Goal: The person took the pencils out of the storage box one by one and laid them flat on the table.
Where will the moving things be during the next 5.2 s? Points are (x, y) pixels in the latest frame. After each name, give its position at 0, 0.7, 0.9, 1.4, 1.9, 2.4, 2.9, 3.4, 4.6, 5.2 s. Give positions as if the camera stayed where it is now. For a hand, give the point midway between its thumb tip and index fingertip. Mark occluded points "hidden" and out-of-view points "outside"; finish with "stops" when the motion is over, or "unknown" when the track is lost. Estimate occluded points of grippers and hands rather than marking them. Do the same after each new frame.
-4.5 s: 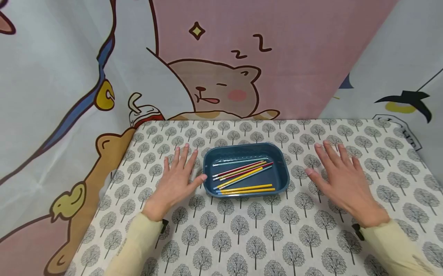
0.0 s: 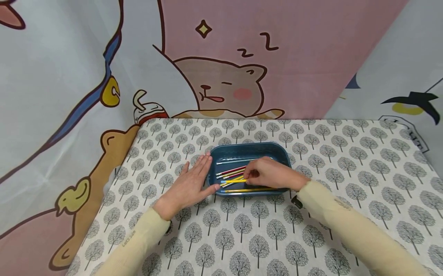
yellow pencil with blue cap: (248, 181) (264, 168) (275, 166) (308, 165) (326, 162) (327, 161) (324, 163) stops
right hand: (251, 182) (267, 172) (278, 169) (311, 168) (329, 163) (330, 163) (325, 164) (324, 165) (327, 160) (285, 165)

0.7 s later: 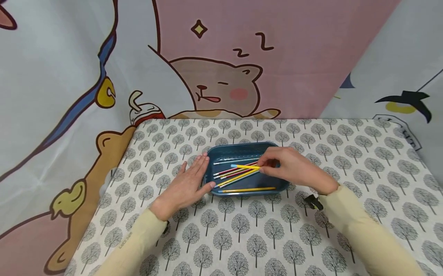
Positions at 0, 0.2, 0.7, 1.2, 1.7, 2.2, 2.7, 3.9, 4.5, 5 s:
yellow pencil with blue cap: (260, 168) (271, 166) (303, 164) (322, 161) (323, 160) (320, 162) stops
right hand: (264, 171) (275, 168) (308, 166) (325, 162) (326, 162) (321, 163) (320, 164) (322, 159) (282, 164) (250, 173)

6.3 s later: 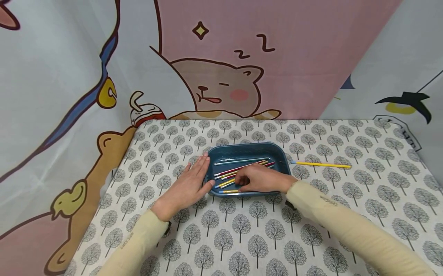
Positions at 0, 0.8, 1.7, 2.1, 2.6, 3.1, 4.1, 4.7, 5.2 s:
yellow pencil with blue cap: (247, 191) (247, 190) (247, 187) (248, 183) (249, 179) (253, 176) (292, 170) (322, 168) (325, 168)
right hand: (241, 190) (242, 192) (243, 189) (244, 185) (245, 182) (251, 179) (290, 171) (321, 168) (326, 168)

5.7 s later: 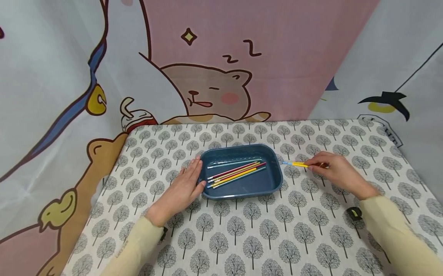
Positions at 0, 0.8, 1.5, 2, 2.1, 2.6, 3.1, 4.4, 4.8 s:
right hand: (313, 167) (309, 169) (308, 169) (308, 170) (308, 170) (309, 171) (308, 171) (295, 155) (265, 164)

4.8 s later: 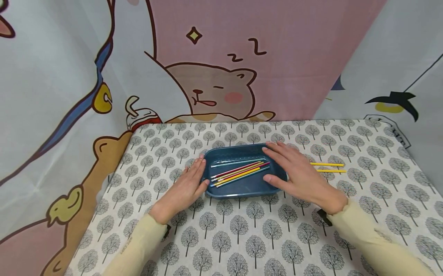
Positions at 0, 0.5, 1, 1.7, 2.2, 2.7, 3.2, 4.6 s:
right hand: (269, 164) (245, 170) (238, 176) (236, 182) (237, 183) (237, 185) (239, 186) (244, 175)

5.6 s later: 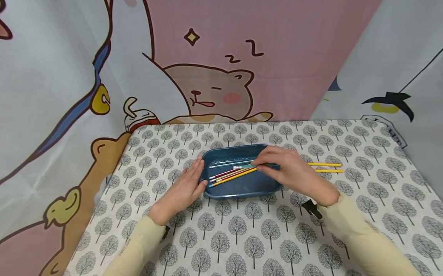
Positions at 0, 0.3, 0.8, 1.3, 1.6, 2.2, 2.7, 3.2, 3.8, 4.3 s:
green pencil: (260, 166) (273, 165) (297, 165) (313, 167) (315, 169) (316, 174) (315, 176) stops
right hand: (261, 169) (273, 167) (295, 166) (311, 167) (314, 170) (313, 175) (311, 177) stops

